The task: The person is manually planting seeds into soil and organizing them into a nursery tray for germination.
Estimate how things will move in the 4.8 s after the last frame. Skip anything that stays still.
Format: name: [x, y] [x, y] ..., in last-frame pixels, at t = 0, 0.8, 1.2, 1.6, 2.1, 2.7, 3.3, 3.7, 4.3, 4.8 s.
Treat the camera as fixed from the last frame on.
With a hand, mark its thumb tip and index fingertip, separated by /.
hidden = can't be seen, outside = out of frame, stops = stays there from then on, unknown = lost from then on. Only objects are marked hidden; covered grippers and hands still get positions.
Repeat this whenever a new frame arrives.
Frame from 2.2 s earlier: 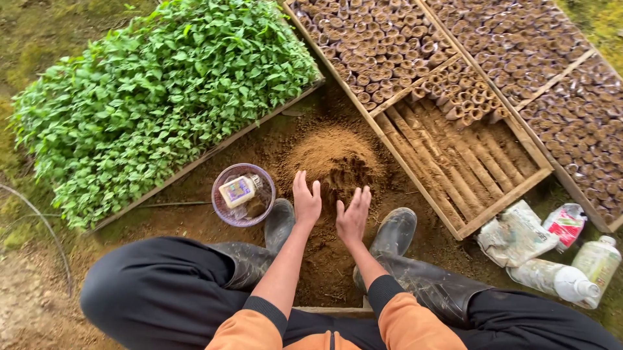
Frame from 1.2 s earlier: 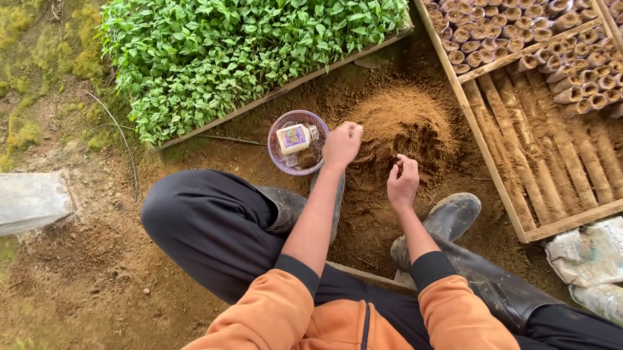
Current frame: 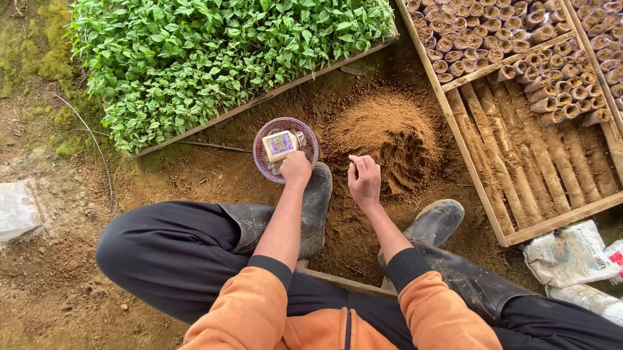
small clear plastic seedling bag: hidden hidden hidden [301, 154] [325, 147] [362, 134] [371, 142] [377, 138] [374, 143] [373, 143]
left hand: [303, 160]/[302, 163] [303, 163]/[299, 168] [293, 156]/[292, 159] [289, 151]/[293, 154] [318, 144]/[312, 128] [358, 136]/[352, 121] [364, 139]/[360, 132] [364, 134]/[362, 129] [364, 140]/[360, 126] [368, 141]/[360, 127]
right hand: [351, 162]/[348, 155] [347, 163]/[344, 159] [340, 163]/[335, 159] [312, 165]/[310, 148] [334, 141]/[328, 138] [368, 137]/[369, 136] [372, 138]/[373, 141] [379, 134]/[376, 140] [375, 137]/[374, 142] [368, 141]/[370, 146]

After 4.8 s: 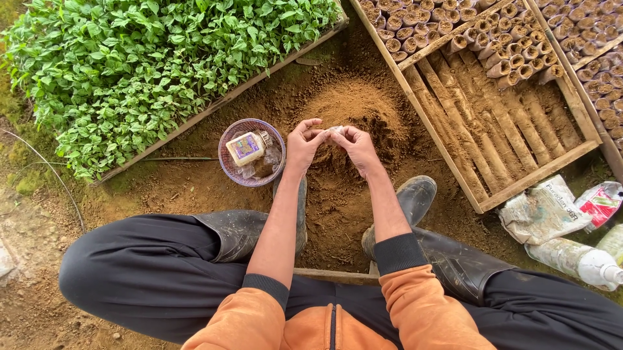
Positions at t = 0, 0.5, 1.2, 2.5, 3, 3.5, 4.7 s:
small clear plastic seedling bag: [334, 133] [335, 133] [333, 136] [327, 134] [323, 124] hidden [351, 140]
left hand: [329, 132]/[319, 119] [312, 118]/[318, 117] [327, 130]/[321, 121] [312, 123]/[315, 112] [320, 116]/[318, 101] [352, 165]/[347, 153] [349, 161]/[352, 149]
right hand: [327, 131]/[331, 136] [339, 126]/[337, 136] [325, 138]/[326, 138] [322, 138]/[324, 137] [331, 123]/[351, 99] [339, 126]/[344, 120] [367, 145]/[362, 124]

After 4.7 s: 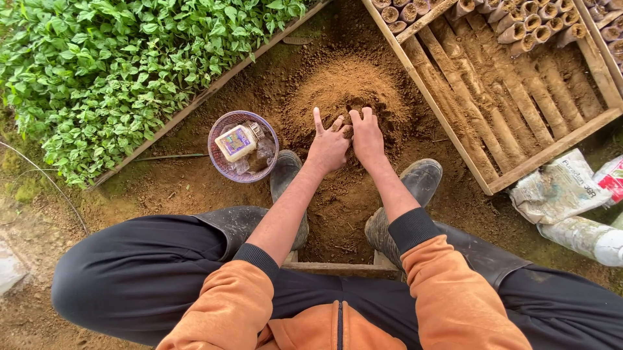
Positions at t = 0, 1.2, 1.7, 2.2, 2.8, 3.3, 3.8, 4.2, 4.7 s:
right hand: [361, 134]/[354, 112] [358, 128]/[357, 118] [359, 131]/[349, 119] [356, 123]/[357, 117] [358, 137]/[357, 128] [355, 139]/[345, 126] [358, 131]/[355, 128] [353, 137]/[343, 125] [359, 133]/[356, 128]

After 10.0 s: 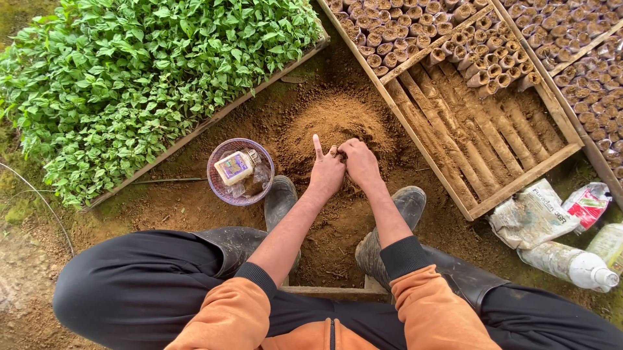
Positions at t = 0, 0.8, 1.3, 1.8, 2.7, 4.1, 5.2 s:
small clear plastic seedling bag: [340, 155] [336, 152] [342, 150] [340, 142] [321, 145] [333, 150] [336, 149]
left hand: [337, 170]/[337, 163] [336, 168]/[335, 158] [340, 163]/[342, 155] [325, 138]/[339, 142] [311, 135]/[324, 138] [329, 139]/[341, 142] [333, 142]/[341, 144]
right hand: [351, 157]/[339, 150] [341, 155]/[337, 151] [349, 153]/[343, 152] [349, 148]/[347, 145] [339, 162]/[341, 147] [349, 156]/[337, 144] [327, 151]/[337, 137]

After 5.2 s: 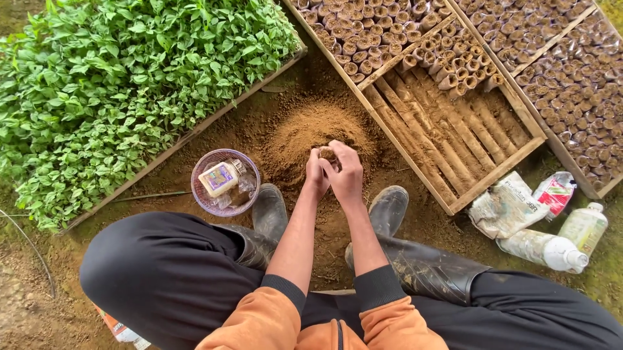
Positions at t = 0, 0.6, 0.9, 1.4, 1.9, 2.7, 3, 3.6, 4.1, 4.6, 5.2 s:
small clear plastic seedling bag: [326, 156] [326, 156] [325, 155] [324, 156] [323, 155] [322, 150] [323, 148] [326, 148] [329, 147] [330, 149] [333, 169]
left hand: [322, 150]/[330, 151] [318, 148]/[331, 150] [318, 148]/[330, 151] [315, 148]/[328, 152] [317, 145]/[330, 151] [315, 143]/[326, 144] [315, 142]/[326, 144] [318, 139]/[331, 142] [323, 138]/[334, 143] [323, 139]/[339, 147] [324, 147]/[342, 161]
right hand: [319, 158]/[328, 143] [322, 162]/[326, 148] [322, 162]/[322, 151] [322, 162]/[324, 147] [322, 163]/[325, 149] [321, 157]/[325, 141] [323, 156]/[326, 140] [325, 157]/[324, 143] [328, 156]/[324, 142] [328, 154]/[329, 135] [333, 168]/[333, 157]

